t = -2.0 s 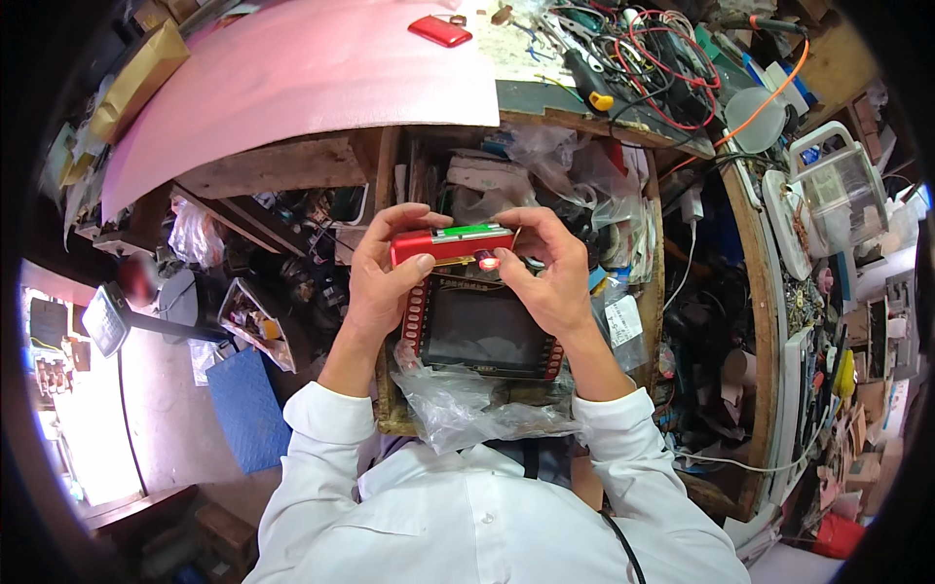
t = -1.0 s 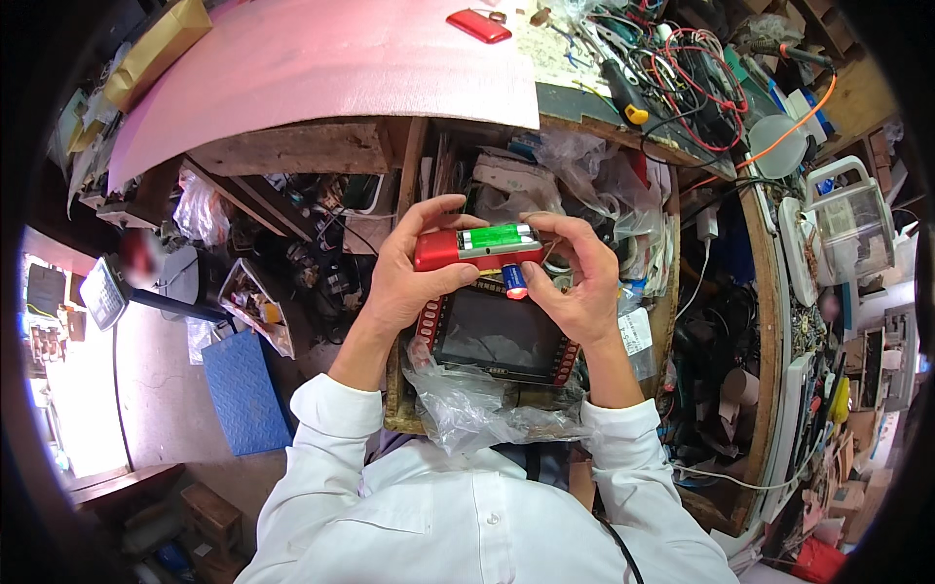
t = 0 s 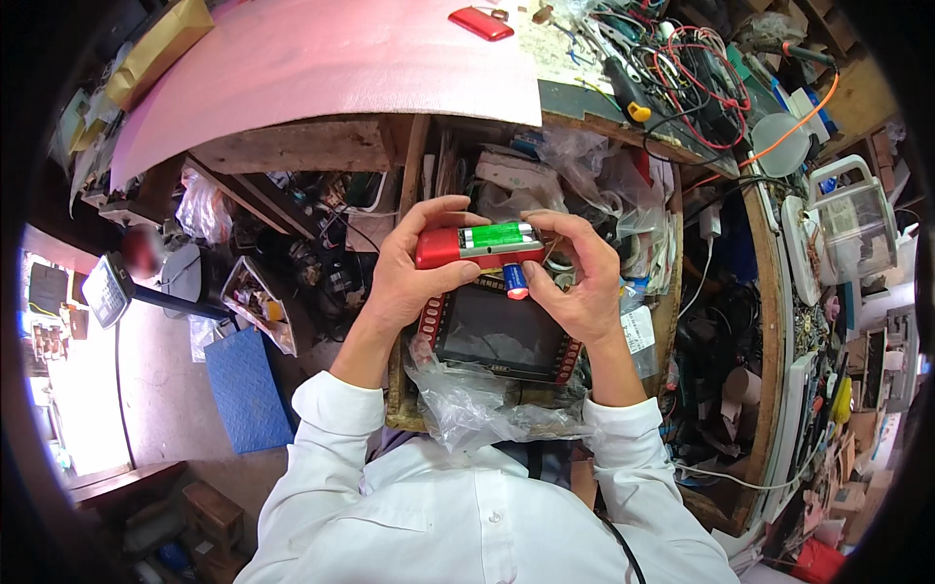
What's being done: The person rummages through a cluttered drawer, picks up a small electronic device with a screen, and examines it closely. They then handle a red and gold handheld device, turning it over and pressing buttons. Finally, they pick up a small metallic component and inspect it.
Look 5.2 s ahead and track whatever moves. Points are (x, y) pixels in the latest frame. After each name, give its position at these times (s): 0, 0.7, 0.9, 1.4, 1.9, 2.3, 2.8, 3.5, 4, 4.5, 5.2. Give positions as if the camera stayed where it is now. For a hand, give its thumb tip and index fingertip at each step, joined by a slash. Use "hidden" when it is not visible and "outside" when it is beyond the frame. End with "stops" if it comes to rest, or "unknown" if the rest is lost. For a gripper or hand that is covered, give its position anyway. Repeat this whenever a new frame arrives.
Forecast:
small red and gold radio with blue USB stick: (479, 245) (476, 246) (470, 243) (471, 236) (477, 235) (485, 237) (489, 241) (490, 245) (488, 243) (476, 227) (471, 216)
left hand: (480, 273)/(465, 199) (476, 268)/(462, 199) (465, 264)/(456, 195) (406, 203)/(453, 204) (425, 221)/(473, 255) (438, 221)/(478, 254) (450, 227)/(477, 257) (454, 230)/(477, 262) (453, 230)/(477, 258) (450, 228)/(473, 229) (455, 228)/(471, 221)
right hand: (526, 266)/(537, 220) (526, 267)/(535, 218) (532, 263)/(540, 216) (539, 243)/(534, 223) (542, 244)/(547, 201) (515, 257)/(541, 199) (517, 261)/(539, 202) (519, 267)/(538, 211) (518, 269)/(537, 204) (531, 251)/(540, 251) (536, 244)/(535, 249)

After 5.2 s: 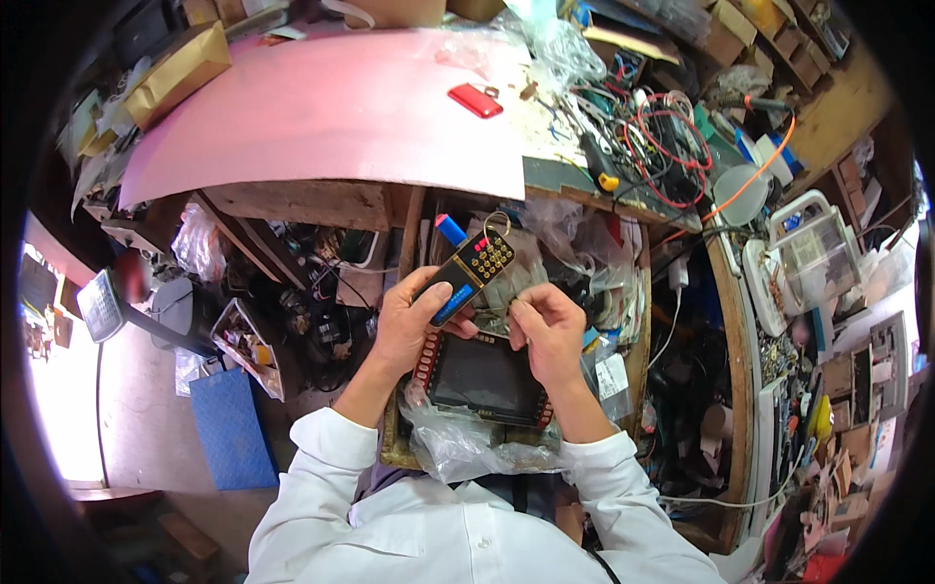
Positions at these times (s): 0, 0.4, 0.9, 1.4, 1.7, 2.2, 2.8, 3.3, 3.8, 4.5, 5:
small red and gold radio with blue USB stick: (463, 276) (468, 267) (469, 277) (481, 295) (480, 298) stops
left hand: (449, 286)/(462, 280) (460, 287)/(461, 264) (469, 304)/(465, 263) (470, 324)/(476, 283) (469, 325)/(474, 286) (475, 323)/(460, 273) (458, 303)/(452, 264) stops
right hand: (519, 300)/(519, 305) (505, 152)/(511, 155) (520, 194)/(521, 188) (523, 290)/(520, 266) (525, 290)/(517, 269) (519, 294)/(515, 271) (518, 297)/(508, 275) stops

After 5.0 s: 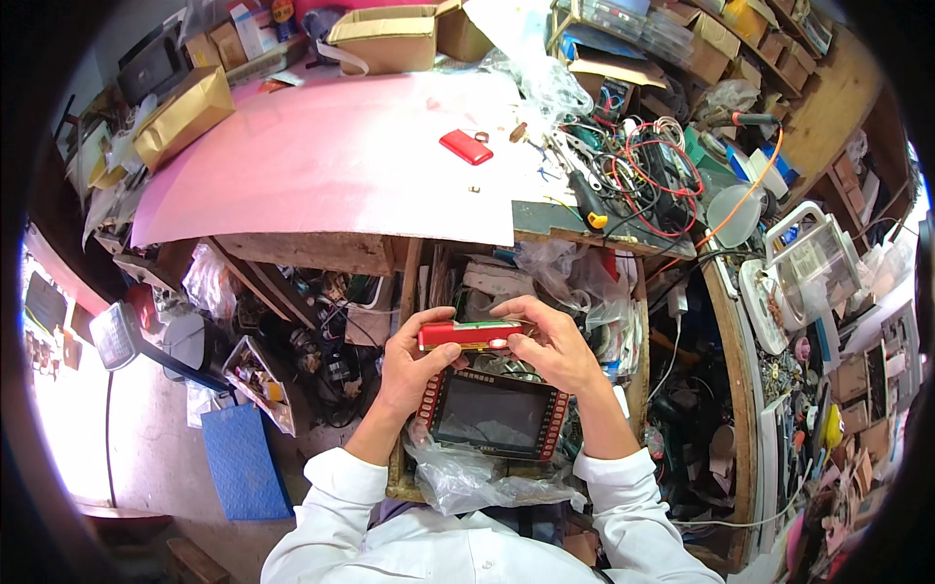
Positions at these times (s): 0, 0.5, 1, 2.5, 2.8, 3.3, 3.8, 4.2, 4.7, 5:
left hand: (454, 346)/(451, 312) (451, 343)/(450, 313) (443, 335)/(446, 309) (413, 314)/(443, 321) (412, 313)/(445, 322) (414, 313)/(444, 322) (413, 313)/(445, 323) (402, 311)/(443, 319) stops

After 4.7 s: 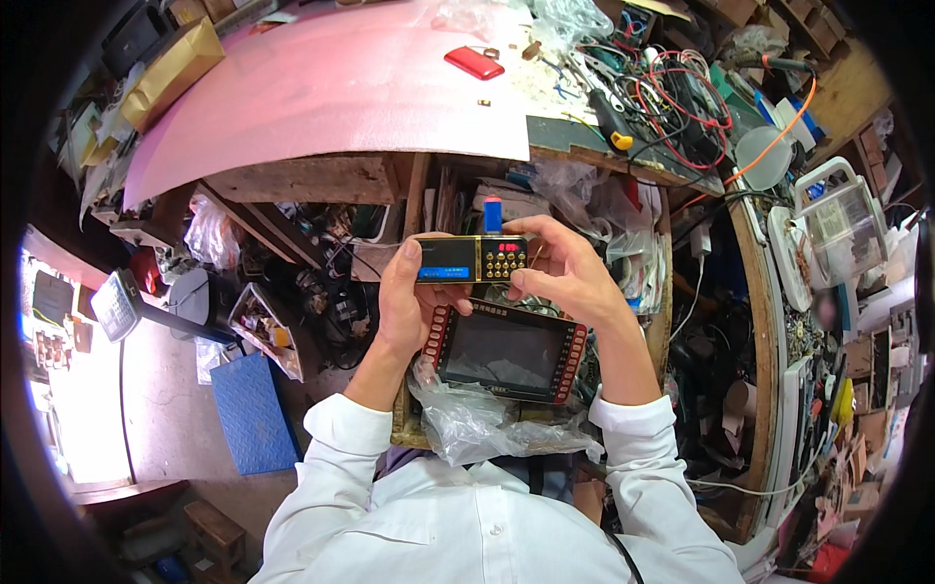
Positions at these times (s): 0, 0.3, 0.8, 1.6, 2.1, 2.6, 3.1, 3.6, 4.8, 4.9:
small red and gold radio with blue USB stick: (470, 258) (467, 260) (470, 260) (473, 261) (472, 263) (437, 249) (333, 54) (347, 59) (336, 87) (336, 87)
clear plastic carrier bag: (486, 428) (486, 428) (486, 428) (486, 428) (486, 428) (486, 428) (486, 428) (486, 428) (486, 428) (509, 435)
left hand: (405, 239)/(450, 240) (401, 240)/(446, 240) (405, 241)/(447, 240) (407, 243)/(447, 240) (409, 243)/(448, 241) (399, 238)/(412, 220) (329, 61)/(323, 50) (337, 61)/(332, 53) (470, 453)/(483, 409) (464, 462)/(478, 429)
right hand: (512, 277)/(504, 232) (508, 276)/(498, 236) (504, 272)/(497, 238) (507, 273)/(500, 240) (508, 276)/(500, 238) (526, 261)/(521, 196) (576, 257)/(567, 223) (589, 327)/(587, 321) (526, 375)/(547, 342) (519, 377)/(537, 344)

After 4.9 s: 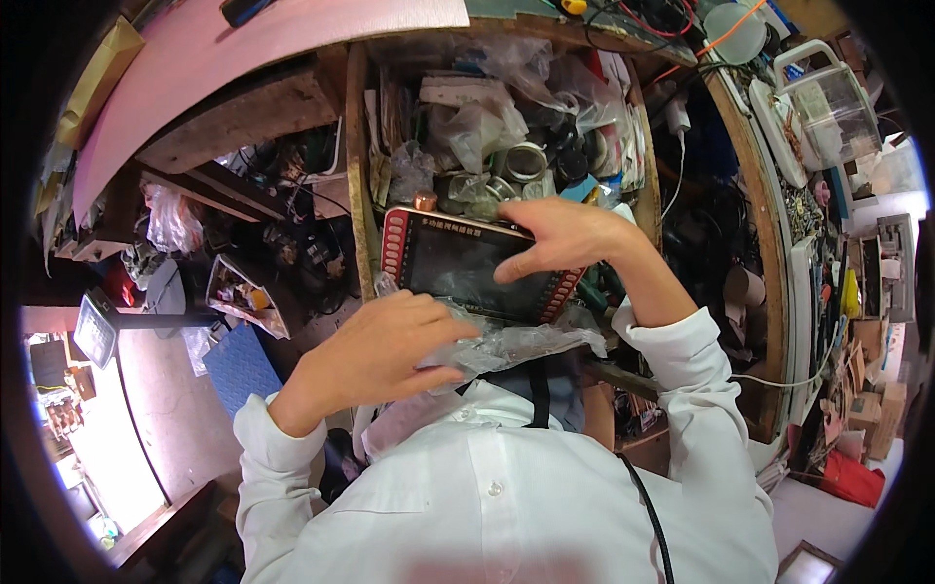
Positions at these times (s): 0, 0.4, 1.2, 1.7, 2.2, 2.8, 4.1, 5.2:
red and black portable video player: (481, 266) (507, 212) (614, 194) (501, 317) (476, 380) (461, 292) (423, 120) (176, 222)
clear plastic carrier bag: (501, 340) (486, 339) (463, 297) (488, 210) (427, 253) (367, 229) (484, 91) (167, 179)
left hand: (457, 380)/(467, 339) (434, 417)/(451, 400) (426, 307)/(421, 289) (408, 229)/(403, 235) (355, 241)/(352, 236) (436, 379)/(420, 357) (406, 212)/(411, 158) (198, 237)/(236, 184)
right hand: (503, 274)/(518, 236) (559, 248)/(563, 211) (620, 277)/(633, 221) (570, 305)/(567, 238) (548, 344)/(534, 318) (522, 287)/(499, 253) (461, 201)/(471, 116) outside

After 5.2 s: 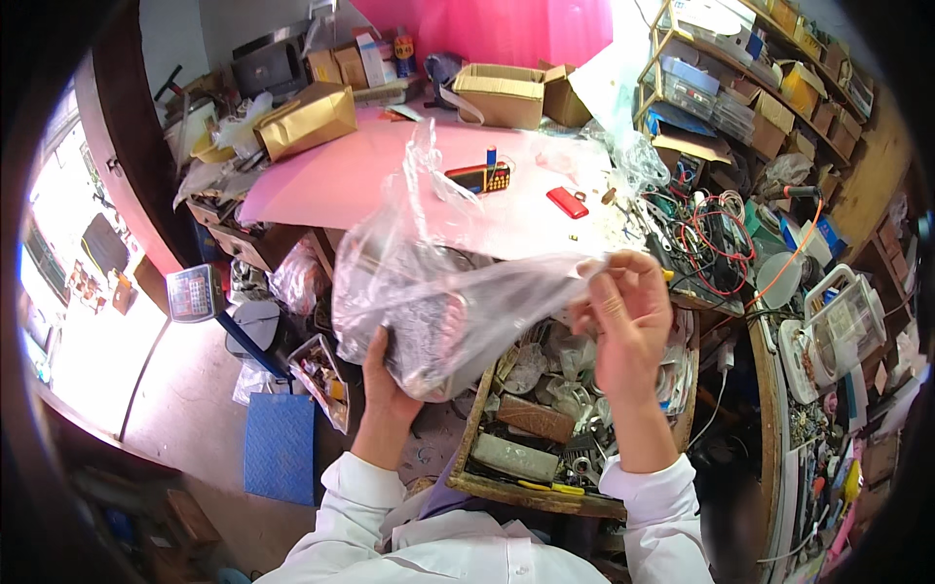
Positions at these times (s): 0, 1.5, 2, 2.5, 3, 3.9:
red and black portable video player: (405, 318) (370, 145) (380, 161) stops
clear plastic carrier bag: (431, 299) (400, 132) (446, 173) stops
left hand: (370, 325)/(406, 307) (342, 144)/(349, 148) (339, 157)/(339, 154) (492, 351)/(474, 371) (532, 390)/(508, 399) (522, 391)/(497, 396)
right hand: (594, 278)/(607, 270) (430, 454)/(438, 447) (432, 450)/(439, 443) (462, 489)/(485, 487) (498, 494)/(518, 500) (495, 488)/(513, 493)

